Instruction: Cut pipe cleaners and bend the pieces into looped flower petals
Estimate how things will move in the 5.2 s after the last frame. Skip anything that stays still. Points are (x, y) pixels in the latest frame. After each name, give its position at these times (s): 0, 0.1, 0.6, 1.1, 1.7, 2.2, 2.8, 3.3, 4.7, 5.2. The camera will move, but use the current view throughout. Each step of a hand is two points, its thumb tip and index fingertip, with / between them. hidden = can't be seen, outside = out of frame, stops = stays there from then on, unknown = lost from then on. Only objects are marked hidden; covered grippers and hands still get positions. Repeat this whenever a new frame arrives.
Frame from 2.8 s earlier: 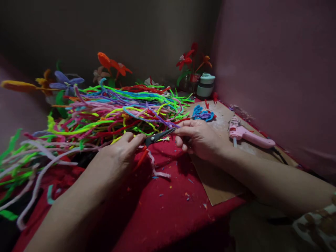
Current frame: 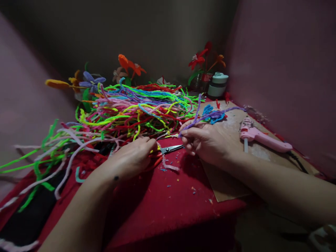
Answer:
scissors with red and yellow handles: (161, 151) (162, 150) (158, 137) (158, 139) (159, 140) (158, 141) (159, 144) (159, 144) hidden (159, 145)
purple pipe cleaner: (195, 122) (195, 121) (201, 116) (199, 117) (197, 119) (195, 121) (190, 125) (190, 124) (191, 123) (188, 126)
left hand: (152, 154)/(154, 157) (150, 153)/(153, 156) (151, 145)/(154, 141) (146, 142)/(158, 136) (147, 141)/(159, 136) (147, 144)/(159, 139) stops
right hand: (183, 134)/(185, 135) (183, 132)/(184, 133) (189, 127)/(189, 128) (191, 129)/(192, 129) (190, 131)/(190, 130) (189, 133)/(189, 132) (187, 139)/(190, 138) stops

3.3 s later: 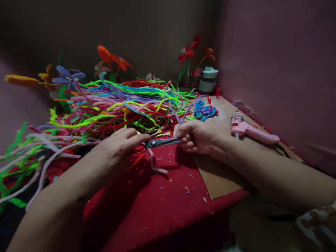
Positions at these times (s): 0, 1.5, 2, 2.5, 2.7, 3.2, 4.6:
scissors with red and yellow handles: (149, 144) hidden (148, 145) (152, 154) (153, 157) (158, 159) (158, 159)
purple pipe cleaner: (181, 122) (182, 120) (179, 124) (182, 118) (175, 115) (144, 127) (155, 124)
right hand: (179, 137)/(184, 135) (178, 136)/(181, 135) (178, 138)/(182, 136) (175, 133)/(176, 134) (171, 136)/(171, 136) (160, 151)/(163, 154) (167, 141)/(167, 139)

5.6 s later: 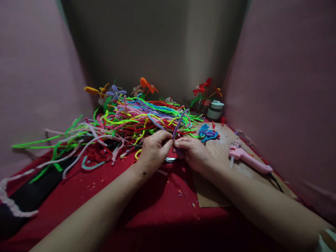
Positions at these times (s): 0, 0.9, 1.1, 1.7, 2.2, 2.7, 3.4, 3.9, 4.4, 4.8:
purple pipe cleaner: (175, 133) (166, 146) (166, 143) (168, 141) (168, 139) (174, 138) (169, 148) (166, 156) (171, 151) (168, 152)
left hand: (173, 141)/(174, 143) (169, 150)/(162, 153) (170, 148)/(165, 151) (172, 147)/(169, 150) (171, 142)/(166, 147) (170, 144)/(167, 150) (169, 144)/(165, 151) (170, 145)/(168, 150) (173, 142)/(169, 145) (171, 141)/(169, 147)
right hand: (175, 146)/(177, 146) (174, 150)/(173, 157) (173, 148)/(172, 150) (172, 149)/(173, 150) (171, 147)/(171, 150) (173, 146)/(175, 152) (172, 147)/(172, 153) (169, 153)/(173, 156) (169, 150)/(170, 153) (166, 153)/(168, 159)

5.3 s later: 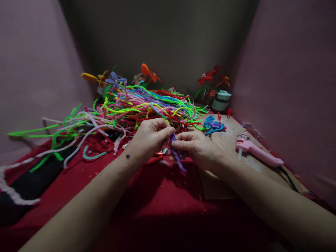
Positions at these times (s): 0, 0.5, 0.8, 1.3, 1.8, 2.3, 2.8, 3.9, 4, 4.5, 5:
scissors with red and yellow handles: (164, 151) (164, 151) (164, 151) (164, 151) (164, 151) (164, 151) hidden (167, 131) stops
purple pipe cleaner: (174, 146) (175, 142) (175, 143) (175, 143) (175, 143) (176, 136) (182, 123) (191, 120) stops
right hand: (172, 144)/(172, 148) (171, 148)/(174, 154) (171, 148)/(174, 153) (173, 146)/(169, 151) (176, 138)/(176, 138) (177, 137)/(181, 136) (189, 125)/(188, 126) (192, 122)/(196, 121) (192, 122)/(195, 121) (191, 123)/(193, 122) (190, 123)/(193, 124)

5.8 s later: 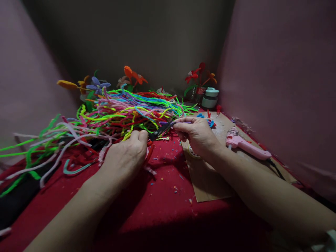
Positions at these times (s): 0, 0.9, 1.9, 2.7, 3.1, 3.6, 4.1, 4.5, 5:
scissors with red and yellow handles: (153, 136) (152, 134) (154, 136) (153, 136) (144, 132) (149, 152) stops
purple pipe cleaner: (174, 123) (173, 124) (172, 123) (177, 120) (174, 120) (169, 128) (160, 148) (160, 148) (160, 154)
left hand: (137, 145)/(141, 144) (137, 144)/(140, 142) (139, 144)/(143, 143) (138, 145)/(141, 143) (137, 144)/(137, 143) (151, 142)/(149, 140) (155, 136)/(153, 142) (157, 136)/(156, 141) (159, 139)/(158, 145)
right hand: (174, 127)/(176, 127) (176, 125)/(178, 124) (174, 126)/(178, 126) (175, 125)/(176, 123) (177, 118)/(179, 122) (171, 124)/(171, 126) (159, 143)/(158, 147) (158, 142)/(159, 155) (155, 151)/(157, 157)

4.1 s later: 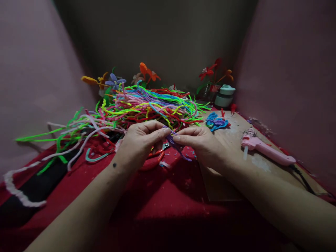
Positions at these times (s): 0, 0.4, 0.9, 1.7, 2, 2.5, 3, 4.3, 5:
purple pipe cleaner: (175, 143) (175, 143) (175, 148) (179, 136) (178, 136) (178, 141) (184, 134) (186, 134) (191, 131)
left hand: (171, 130)/(168, 137) (173, 131)/(171, 136) (174, 133)/(173, 140) (181, 137)/(181, 143) (182, 139)/(182, 149) (184, 151)/(179, 164) (177, 155)/(171, 163) (184, 146)/(179, 143) (183, 145)/(192, 143)
right hand: (174, 138)/(173, 142) (174, 136)/(174, 149) (170, 145)/(171, 152) (177, 135)/(181, 139) (179, 133)/(179, 138) (175, 135)/(179, 140) (183, 125)/(187, 131) (185, 124)/(191, 128) (187, 121)/(189, 125)

